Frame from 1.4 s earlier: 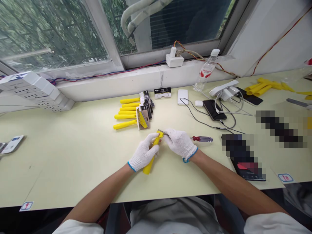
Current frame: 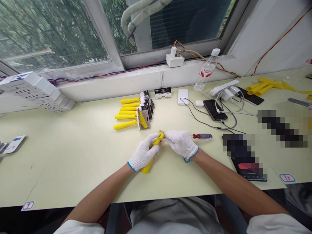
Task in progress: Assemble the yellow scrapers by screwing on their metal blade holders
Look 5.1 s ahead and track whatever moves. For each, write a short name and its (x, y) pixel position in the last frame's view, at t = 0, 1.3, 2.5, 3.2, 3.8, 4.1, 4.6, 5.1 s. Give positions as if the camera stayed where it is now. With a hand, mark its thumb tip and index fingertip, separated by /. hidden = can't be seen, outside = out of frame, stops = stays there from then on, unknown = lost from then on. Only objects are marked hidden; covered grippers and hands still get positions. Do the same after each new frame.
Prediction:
yellow scraper handle: (153, 153) (153, 152) (152, 152) (153, 152) (152, 150) (153, 150) (158, 149) (155, 151)
left hand: (157, 147)/(161, 136) (157, 147)/(160, 136) (157, 147)/(160, 137) (157, 148)/(161, 136) (160, 144)/(162, 134) (160, 144)/(162, 134) (165, 145)/(163, 134) (163, 146)/(162, 134)
right hand: (165, 138)/(165, 137) (166, 137)/(166, 137) (165, 137)/(165, 138) (164, 138)/(165, 138) (164, 135)/(164, 135) (164, 135)/(164, 132) stops

